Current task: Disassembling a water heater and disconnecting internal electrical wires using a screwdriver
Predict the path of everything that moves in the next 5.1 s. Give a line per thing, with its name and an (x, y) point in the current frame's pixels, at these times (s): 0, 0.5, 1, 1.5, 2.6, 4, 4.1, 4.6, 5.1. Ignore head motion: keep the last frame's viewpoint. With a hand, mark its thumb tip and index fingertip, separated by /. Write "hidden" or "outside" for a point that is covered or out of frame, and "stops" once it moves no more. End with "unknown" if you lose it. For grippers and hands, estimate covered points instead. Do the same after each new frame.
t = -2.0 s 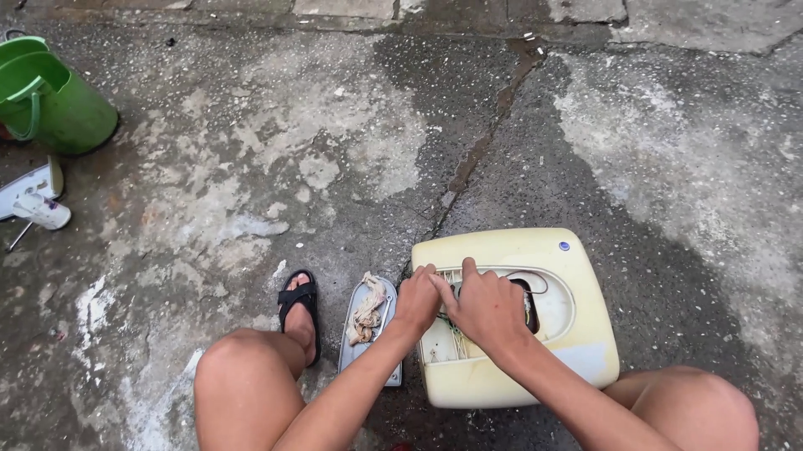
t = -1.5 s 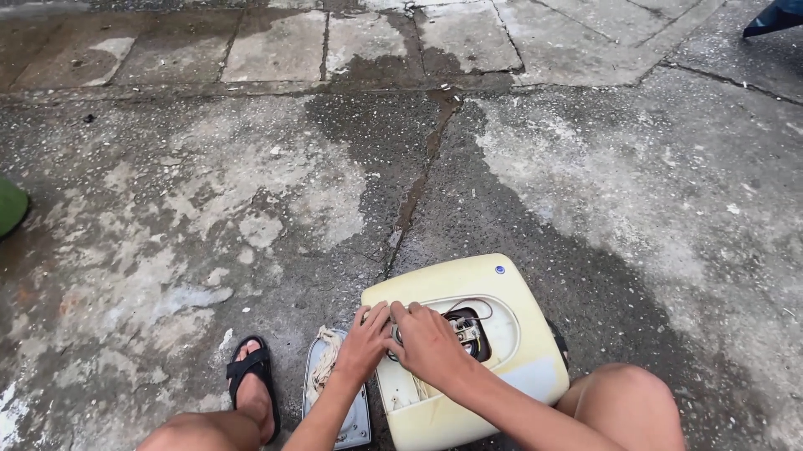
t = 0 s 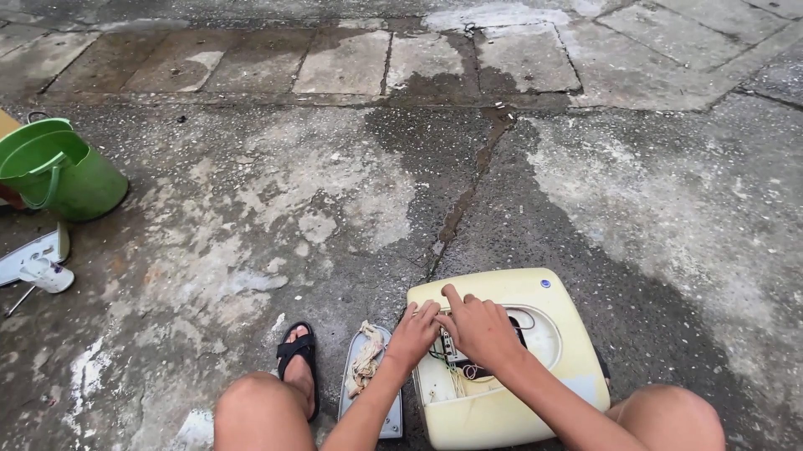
right hand: (439, 318)/(448, 295) (442, 311)/(452, 298) (446, 323)/(446, 299) (463, 328)/(442, 299) (436, 319)/(438, 295) (434, 312)/(455, 304) (438, 317)/(442, 299) (456, 344)/(440, 315) (437, 340)/(444, 310)

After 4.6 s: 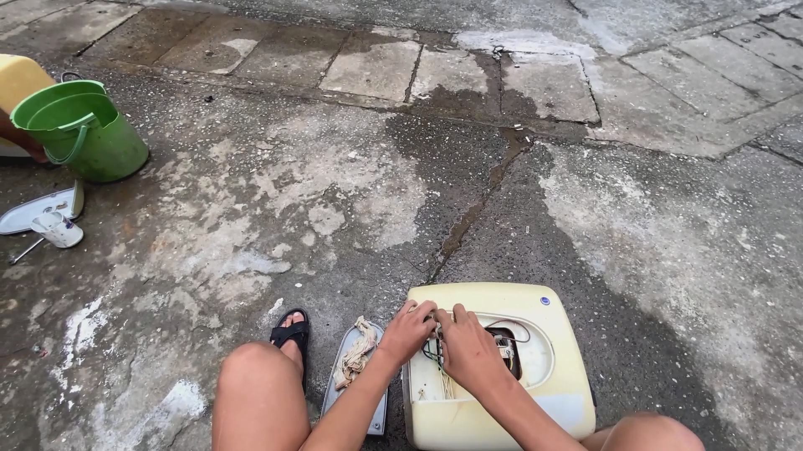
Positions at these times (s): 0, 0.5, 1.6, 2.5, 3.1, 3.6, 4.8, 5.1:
right hand: (452, 343)/(439, 313) (434, 336)/(445, 308) (440, 322)/(445, 301) (443, 314)/(460, 313) (451, 315)/(473, 301) (425, 341)/(436, 308) (433, 344)/(439, 310) (435, 342)/(443, 316)

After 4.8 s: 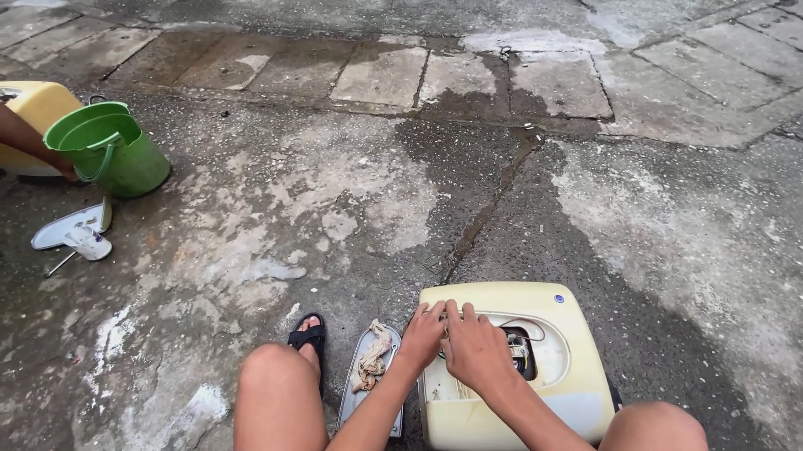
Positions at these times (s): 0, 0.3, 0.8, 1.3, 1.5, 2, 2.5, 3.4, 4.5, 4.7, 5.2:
left hand: (439, 339)/(451, 323) (440, 336)/(453, 329) (445, 330)/(446, 332) (451, 339)/(449, 332) (451, 337)/(448, 329) (451, 340)/(447, 332) (453, 336)/(447, 327) stops
right hand: (445, 343)/(450, 310) (447, 341)/(455, 315) (438, 324)/(455, 312) (454, 307)/(470, 300) (448, 315)/(462, 300) (460, 314)/(467, 300) (443, 314)/(457, 319) (456, 314)/(463, 305) (441, 312)/(464, 305) (450, 305)/(473, 307) (442, 314)/(460, 307)

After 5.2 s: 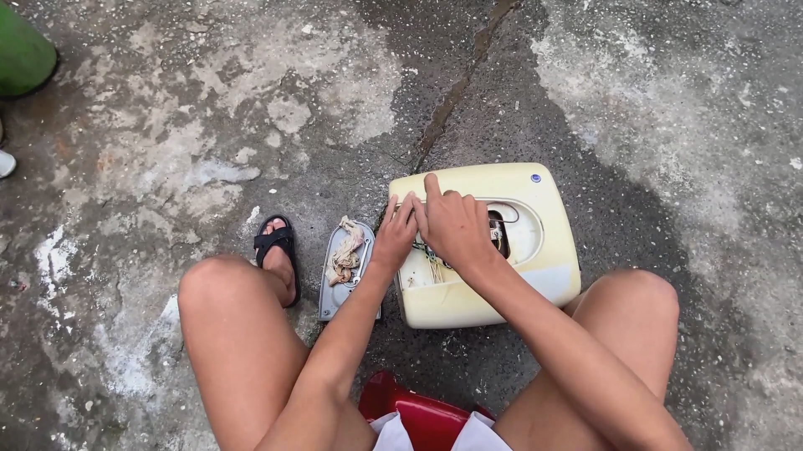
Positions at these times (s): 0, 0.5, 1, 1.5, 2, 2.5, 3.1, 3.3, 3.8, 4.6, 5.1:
screwdriver with grey and black handle: hidden hidden hidden hidden hidden (431, 212) (437, 212) (437, 203) (454, 192) (444, 201) (428, 212)
right hand: (412, 202)/(432, 192) (414, 219)/(413, 167) (404, 214)/(421, 197) (406, 212)/(425, 205) (416, 206)/(435, 204) (435, 225)/(435, 199) (428, 231)/(428, 201) (423, 215)/(429, 203) (439, 200)/(448, 192) (433, 207)/(442, 199) (417, 221)/(434, 197)

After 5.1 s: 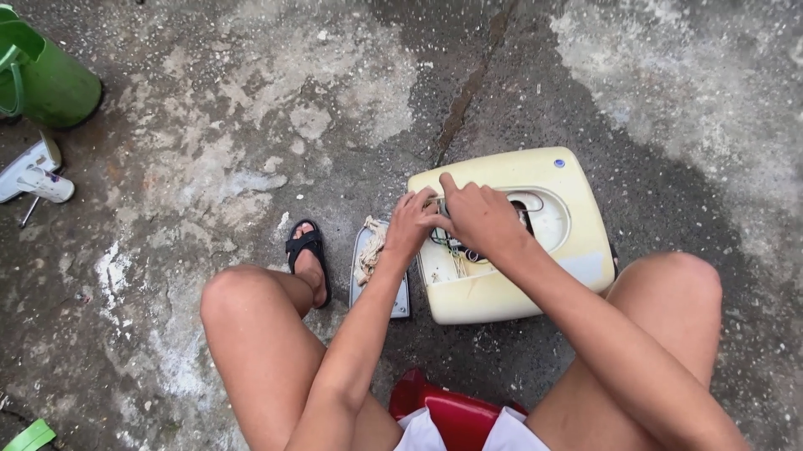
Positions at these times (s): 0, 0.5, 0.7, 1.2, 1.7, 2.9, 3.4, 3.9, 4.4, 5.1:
left hand: (440, 216)/(432, 213) (437, 215)/(433, 212) (443, 217)/(437, 213) (442, 219)/(441, 207) (442, 219)/(438, 212) (439, 218)/(439, 212) (435, 218)/(439, 208) (433, 217)/(440, 208) (438, 216)/(444, 209) (441, 216)/(450, 206)
right hand: (432, 216)/(448, 191) (432, 215)/(445, 192) (439, 218)/(442, 197) (434, 191)/(463, 178) (440, 192)/(470, 185) (446, 211)/(447, 194) (440, 217)/(439, 202) (440, 222)/(433, 206) (436, 211)/(445, 198) (447, 227)/(437, 214)

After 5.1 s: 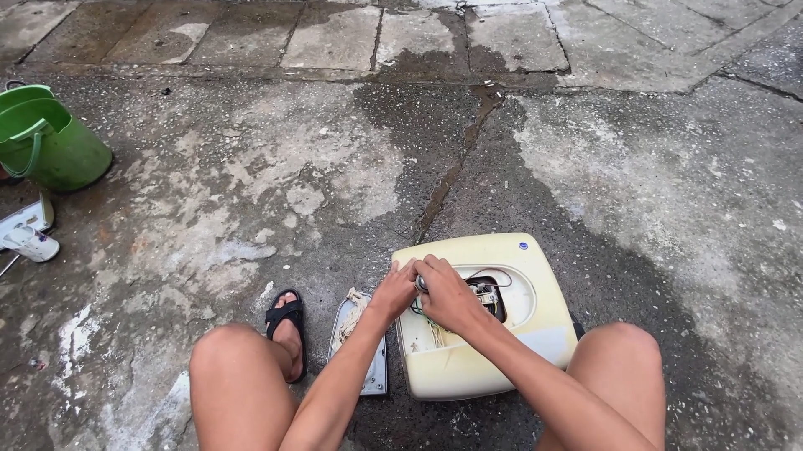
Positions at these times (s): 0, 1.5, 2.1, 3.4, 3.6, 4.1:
screwdriver with grey and black handle: (422, 283) (499, 263) (501, 286) (559, 282) (551, 279) (483, 278)
left hand: (421, 289)/(429, 279) (449, 279)/(447, 258) (442, 291)/(442, 280) (352, 389)/(351, 392) (346, 377)/(342, 381) (395, 274)/(398, 275)
right hand: (426, 296)/(417, 283) (525, 240)/(525, 253) (522, 262)/(526, 276) (576, 264)/(572, 273) (571, 259)/(572, 269) (495, 261)/(511, 266)

